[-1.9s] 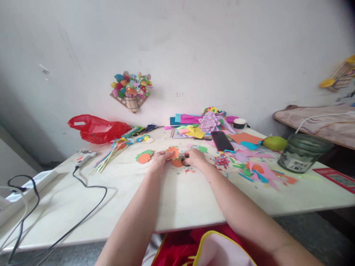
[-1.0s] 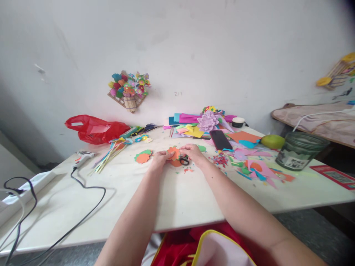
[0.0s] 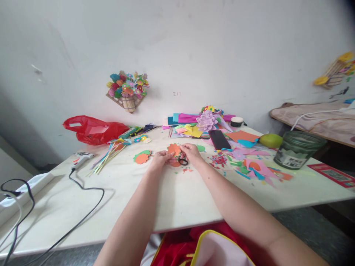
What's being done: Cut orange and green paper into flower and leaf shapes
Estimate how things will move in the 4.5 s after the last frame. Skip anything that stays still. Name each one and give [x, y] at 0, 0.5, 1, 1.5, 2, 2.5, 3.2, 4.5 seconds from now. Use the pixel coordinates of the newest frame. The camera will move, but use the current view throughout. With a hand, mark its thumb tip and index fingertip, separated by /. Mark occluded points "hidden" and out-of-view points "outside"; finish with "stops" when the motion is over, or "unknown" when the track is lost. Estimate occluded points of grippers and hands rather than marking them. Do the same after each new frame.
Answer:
orange and green scalloped paper cutout: [174, 150] [174, 150] [174, 150] [173, 150] [173, 151] [174, 150] [176, 150] [167, 147]
left hand: [178, 153]/[170, 157] [177, 152]/[170, 156] [178, 153]/[170, 157] [177, 153]/[170, 157] [175, 151]/[170, 155] [176, 150]/[171, 155] [178, 151]/[173, 156] [171, 146]/[166, 153]
right hand: [177, 146]/[180, 150] [179, 148]/[179, 148] [180, 149]/[181, 148] [179, 148]/[180, 149] [178, 148]/[179, 149] [178, 150]/[180, 148] [175, 150]/[180, 152] [183, 160]/[181, 156]

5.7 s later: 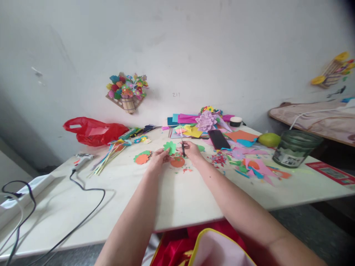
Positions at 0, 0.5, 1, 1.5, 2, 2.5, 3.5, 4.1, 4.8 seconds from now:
orange and green scalloped paper cutout: [170, 148] [172, 149] [172, 150] [171, 152] [171, 153] [167, 150] [164, 150] stops
black-handled scissors: [183, 145] [183, 144] [183, 144] [182, 144] [181, 145] [181, 145] [173, 151] stops
left hand: [172, 148]/[168, 153] [173, 150]/[169, 155] [174, 150]/[171, 155] [176, 153]/[172, 155] [177, 154]/[174, 155] [173, 149]/[170, 150] [168, 148]/[165, 148] stops
right hand: [173, 148]/[180, 144] [177, 149]/[181, 143] [179, 150]/[180, 144] [179, 150]/[180, 144] [177, 151]/[178, 145] [174, 149]/[178, 146] [169, 155]/[175, 159] [169, 157]/[175, 160] [170, 158]/[176, 159]

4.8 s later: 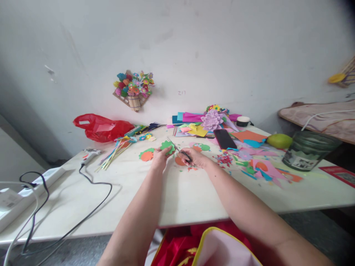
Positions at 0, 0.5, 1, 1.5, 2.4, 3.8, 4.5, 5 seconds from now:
orange and green scalloped paper cutout: [168, 148] [169, 148] [176, 152] [175, 150] [173, 149] [176, 148] [171, 149] [170, 148]
black-handled scissors: [179, 150] [181, 147] [188, 143] [187, 143] [187, 143] [189, 141] [184, 145] [179, 149]
left hand: [172, 146]/[170, 146] [175, 148]/[173, 147] [181, 154]/[177, 152] [180, 152]/[176, 151] [176, 150]/[173, 149] [178, 152]/[175, 152] [176, 146]/[172, 147] [174, 144]/[171, 147]
right hand: [175, 156]/[180, 157] [177, 153]/[180, 152] [180, 148]/[184, 143] [182, 150]/[183, 144] [181, 149]/[183, 145] [181, 147]/[185, 143] [179, 151]/[181, 148] [174, 153]/[179, 156]

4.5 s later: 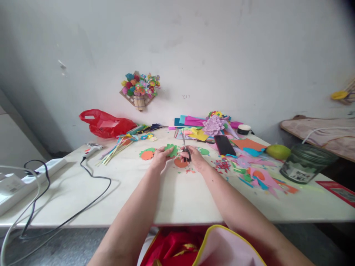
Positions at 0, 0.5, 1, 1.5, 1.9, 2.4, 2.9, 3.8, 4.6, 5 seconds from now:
black-handled scissors: [185, 147] [179, 150] [178, 149] [177, 150] [178, 150] [178, 150] [179, 151] stops
right hand: [179, 153]/[181, 150] [174, 154]/[178, 158] [174, 153]/[178, 158] [173, 151]/[175, 157] [173, 152]/[176, 157] [173, 153]/[177, 157] [175, 153]/[178, 158] [177, 157]/[181, 161] stops

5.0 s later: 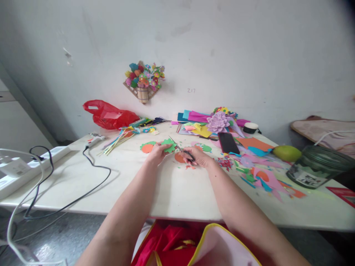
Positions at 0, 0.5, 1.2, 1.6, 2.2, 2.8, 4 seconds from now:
orange and green scalloped paper cutout: [169, 146] [169, 147] [172, 148] [176, 152] [177, 148] stops
black-handled scissors: [180, 149] [182, 148] [184, 145] [187, 143] [187, 143] [183, 145] [186, 143]
left hand: [173, 145]/[171, 144] [175, 146]/[172, 145] [177, 149]/[174, 148] [180, 154]/[178, 153] [180, 152]/[178, 150] stops
right hand: [176, 154]/[182, 157] [178, 150]/[183, 155] [179, 150]/[181, 150] [180, 148]/[183, 142] [181, 149]/[183, 143] [177, 153]/[180, 147] [179, 149]/[182, 144]

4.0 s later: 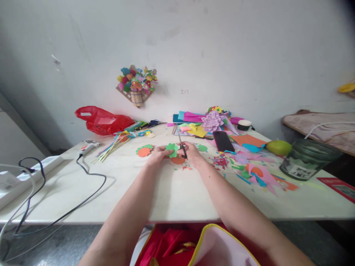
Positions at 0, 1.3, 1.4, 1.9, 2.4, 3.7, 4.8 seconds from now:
orange and green scalloped paper cutout: [172, 150] [166, 146] [166, 146] [166, 146] [165, 145] [164, 144] [165, 148]
black-handled scissors: [181, 145] [175, 148] stops
left hand: [175, 151]/[173, 151] [169, 146]/[167, 145] [169, 145]/[167, 145] [168, 145]/[166, 144] [168, 145]/[166, 144] [168, 142]/[164, 144] [171, 146]/[167, 146]
right hand: [174, 151]/[178, 146] [171, 151]/[175, 155] stops

